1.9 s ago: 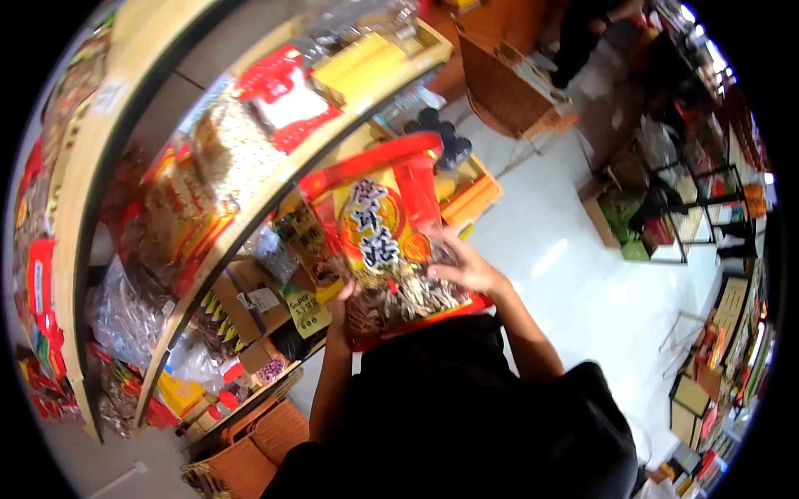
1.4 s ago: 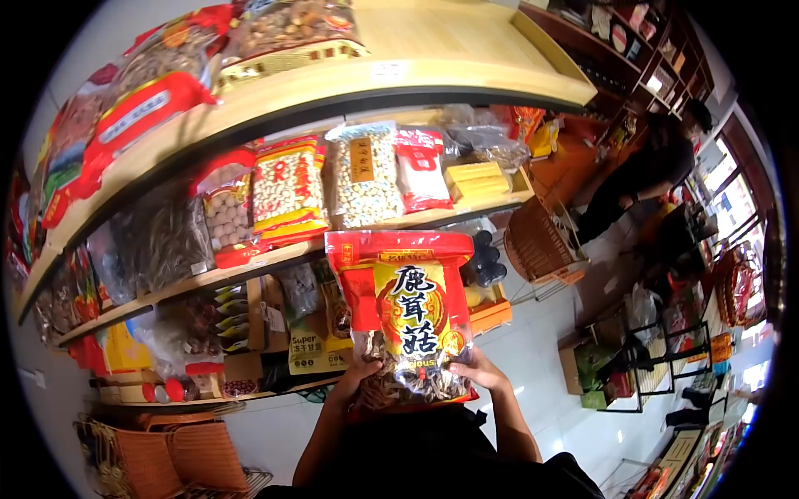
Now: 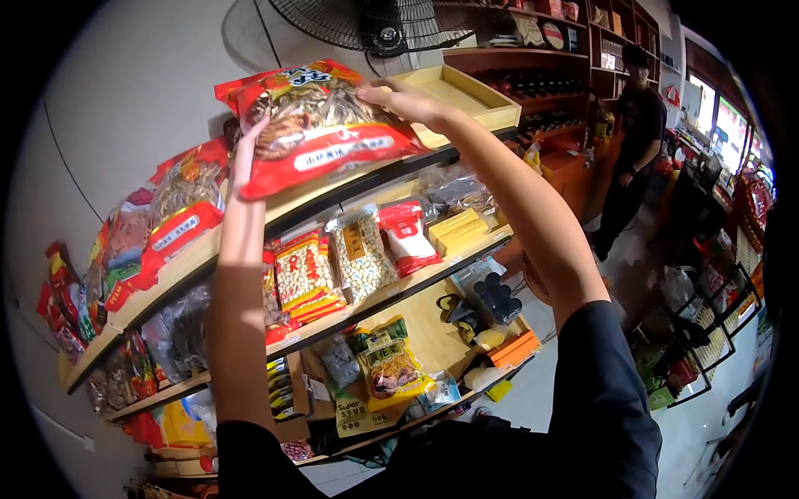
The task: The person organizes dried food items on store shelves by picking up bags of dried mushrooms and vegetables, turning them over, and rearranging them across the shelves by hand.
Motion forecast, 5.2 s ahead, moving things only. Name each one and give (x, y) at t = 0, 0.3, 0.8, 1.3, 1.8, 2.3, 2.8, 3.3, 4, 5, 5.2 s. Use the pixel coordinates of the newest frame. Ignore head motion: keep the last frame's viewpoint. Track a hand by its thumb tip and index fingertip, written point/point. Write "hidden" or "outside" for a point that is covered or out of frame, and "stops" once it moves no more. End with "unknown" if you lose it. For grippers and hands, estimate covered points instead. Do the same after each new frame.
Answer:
red bag of dried mushrooms: (315, 122) (337, 106) (342, 116) (341, 126) stops
yellow and green bag of dried daylily: (388, 363) (388, 363) (388, 363) (388, 363) (388, 363) (388, 363) (388, 363) (390, 356) (386, 362) (379, 372) (376, 382)
left hand: (269, 114)/(294, 111) (324, 80)/(339, 74) (291, 94)/(272, 89) (373, 475)/(373, 480) (370, 454)/(375, 459) (371, 408)/(373, 406) (386, 412)/(384, 412) (376, 390)/(377, 389) (376, 388)/(372, 388) (375, 388)/(374, 383) (371, 405)/(370, 400)
right hand: (358, 101)/(374, 92) (373, 114)/(375, 77) (392, 121)/(387, 96) (483, 364)/(479, 359) (439, 436)/(437, 425) (438, 433)/(438, 423) (446, 407)/(443, 398) (439, 383)/(439, 380) (409, 381)/(421, 370) (418, 380)/(420, 381) (421, 381)/(416, 394)

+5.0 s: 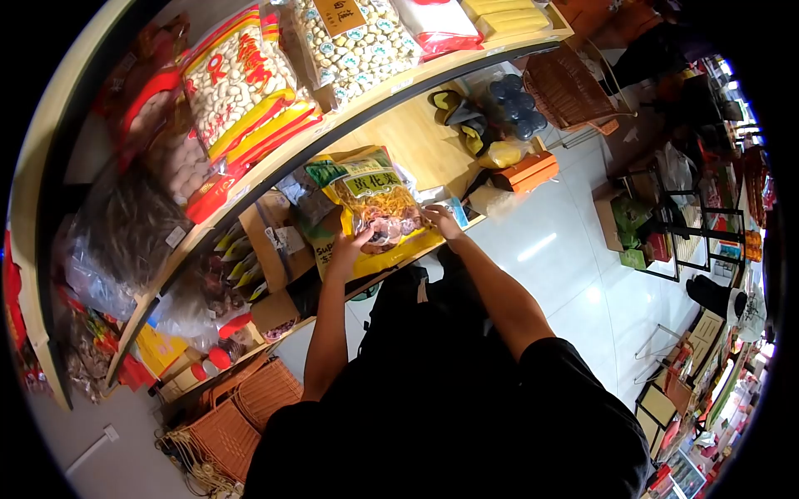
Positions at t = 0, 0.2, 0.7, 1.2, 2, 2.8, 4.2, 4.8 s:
yellow and green bag of dried daylily: (377, 207) (377, 224) (383, 237) (377, 218) (334, 238) (335, 205) hidden hidden
left hand: (373, 230)/(367, 221) (373, 257)/(368, 248) (366, 293)/(362, 273) (357, 304)/(339, 266) (330, 299)/(323, 268) (343, 301)/(319, 261) unknown
right hand: (424, 209)/(422, 207) (430, 210)/(418, 224) (418, 243)/(398, 246) (422, 258)/(412, 228) (387, 291)/(381, 255) (449, 309)/(424, 221) unknown

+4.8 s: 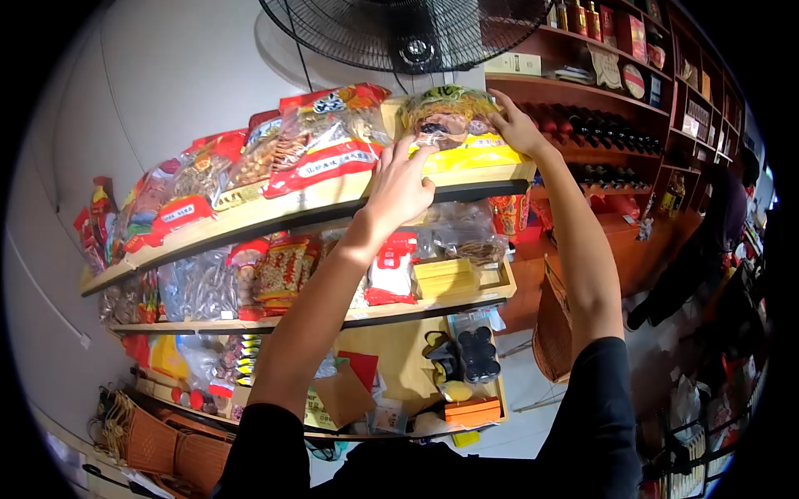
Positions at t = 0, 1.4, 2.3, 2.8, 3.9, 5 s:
yellow and green bag of dried daylily: (452, 127) (454, 135) (466, 130) (454, 132) (514, 183) (404, 407)
left hand: (424, 178)/(432, 147) (383, 468)/(402, 469) (436, 168)/(424, 120) (447, 168)/(432, 118) (487, 199)/(508, 149) (365, 421)/(369, 414)
right hand: (491, 114)/(488, 100) (500, 124)/(499, 110) (498, 124)/(497, 114) (491, 120)/(496, 111) (606, 175)/(600, 155) (412, 389)/(424, 379)

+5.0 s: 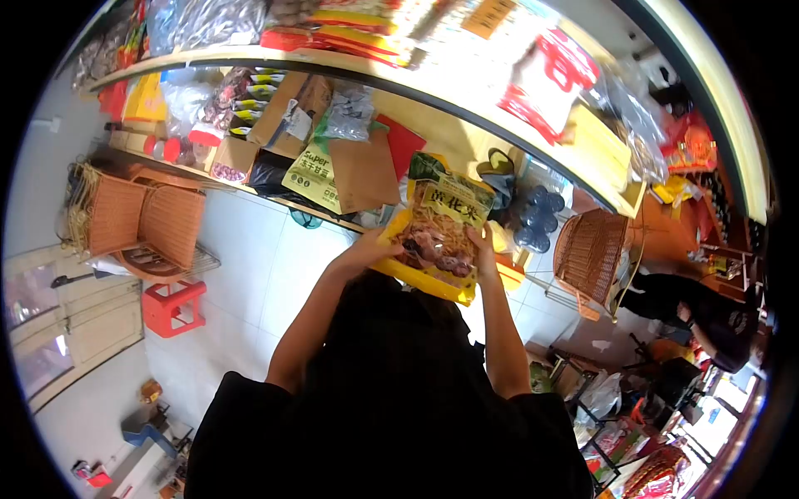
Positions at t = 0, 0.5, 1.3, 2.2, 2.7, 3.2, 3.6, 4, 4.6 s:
yellow and green bag of dried daylily: (439, 231) (382, 169) stops
left hand: (403, 249)/(406, 234) (339, 181)/(333, 167) (340, 340)/(358, 345) (252, 283)/(270, 292) (273, 288)/(281, 279) (320, 153)/(329, 133) unknown
right hand: (470, 227)/(481, 215) (414, 175)/(424, 161) (314, 233)/(310, 226) (350, 259)/(345, 250) (330, 265)/(337, 262) (398, 196)/(395, 197) unknown

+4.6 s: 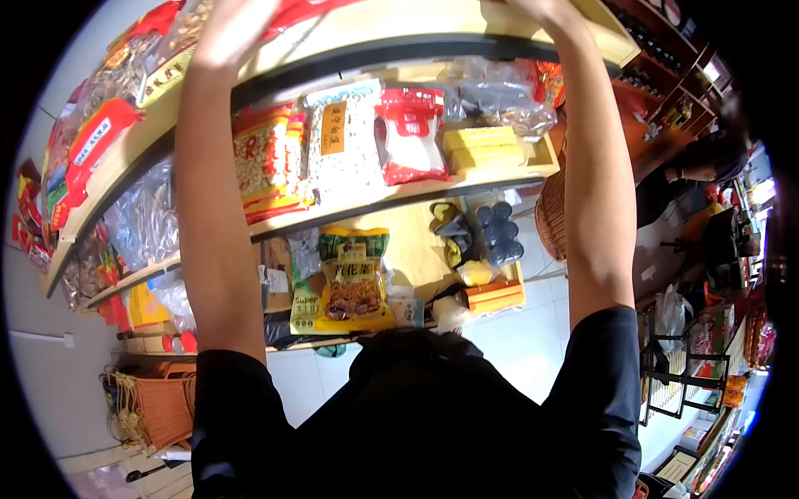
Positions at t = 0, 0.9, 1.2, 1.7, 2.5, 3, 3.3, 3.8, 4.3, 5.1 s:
red bag of dried mushrooms: (312, 6) outside (280, 156) (251, 349) (332, 295) (314, 273) (310, 281) stops
left hand: outside (135, 73)/(137, 19) (229, 326)/(219, 294) (261, 374)/(272, 366) (295, 310)/(317, 315) (284, 291)/(276, 280) (308, 324)/(297, 305) (328, 329)/(323, 311) (392, 415)/(407, 399) outside
right hand: outside outside (377, 273)/(387, 130) (310, 372)/(284, 330) (358, 318)/(364, 294) (330, 283)/(340, 265) (383, 319)/(386, 307) (421, 337)/(419, 332) (444, 373)/(441, 366) (438, 385)/(434, 380)

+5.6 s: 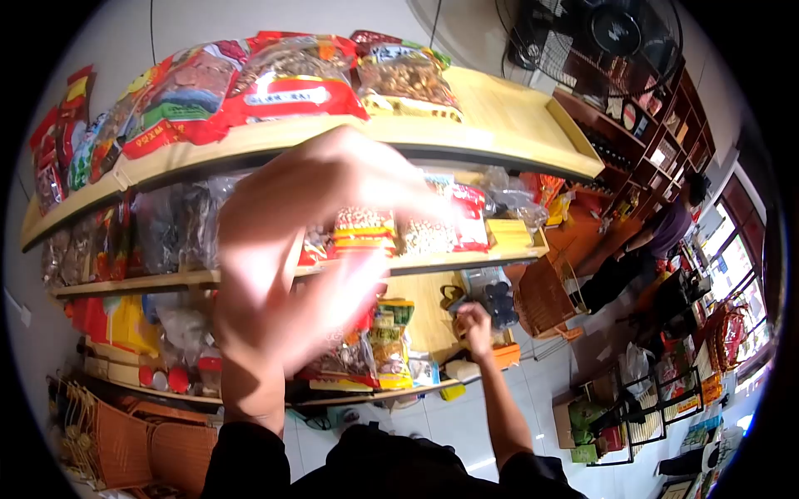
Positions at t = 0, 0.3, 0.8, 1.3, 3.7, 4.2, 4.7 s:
clear bag of brown mushrooms with gold trim: (406, 81) (406, 81) (405, 75) (412, 80) hidden hidden (412, 108)
left hand: (376, 243)/(431, 211) (367, 129)/(368, 90) (416, 100)/(389, 68) (398, 76)/(363, 70) unknown
right hand: (465, 313)/(460, 311) (479, 163)/(472, 161) (445, 86)/(459, 90) (439, 93)/(454, 91) unknown

